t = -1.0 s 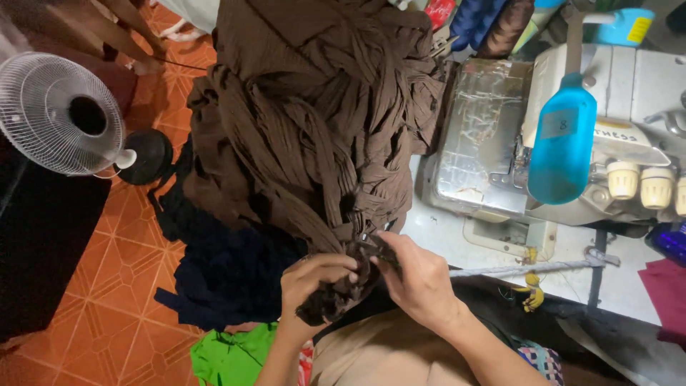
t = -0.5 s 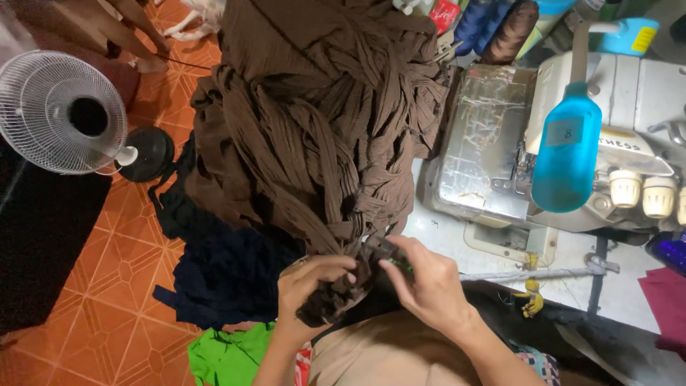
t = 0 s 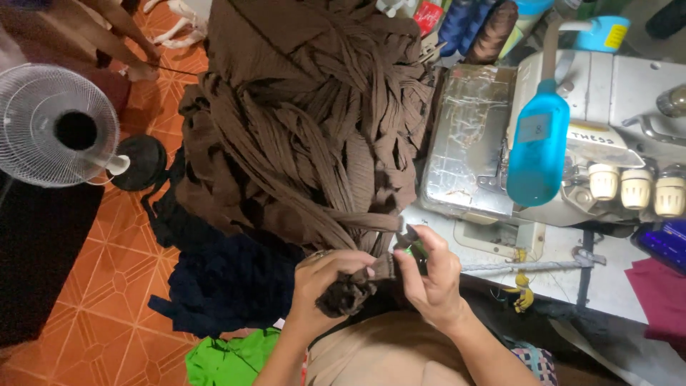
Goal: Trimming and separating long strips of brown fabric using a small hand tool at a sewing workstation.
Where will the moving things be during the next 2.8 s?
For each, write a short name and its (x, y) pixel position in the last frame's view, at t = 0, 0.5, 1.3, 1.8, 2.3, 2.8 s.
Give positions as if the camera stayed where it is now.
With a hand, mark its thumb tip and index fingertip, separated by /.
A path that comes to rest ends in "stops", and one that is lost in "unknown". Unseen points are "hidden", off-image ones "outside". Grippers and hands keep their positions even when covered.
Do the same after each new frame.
green-handled thread snips: (412, 246) (456, 252) (449, 274) (434, 250) (417, 236) (398, 227)
bunch of brown fabric strips: (349, 289) (394, 281) (395, 283) (292, 271) hidden hidden
bunch of brown fabric strips: hidden hidden hidden (370, 223) (372, 241) (369, 251)
left hand: (370, 283)/(365, 274) (419, 268)/(421, 263) (421, 281)/(415, 268) (303, 242)/(303, 253) (367, 225)/(377, 216) (367, 258)/(371, 234)
right hand: (400, 251)/(414, 230) (445, 253)/(461, 237) (443, 267)/(453, 257) (414, 247)/(438, 228) (411, 240)/(419, 228) (404, 235)/(408, 223)

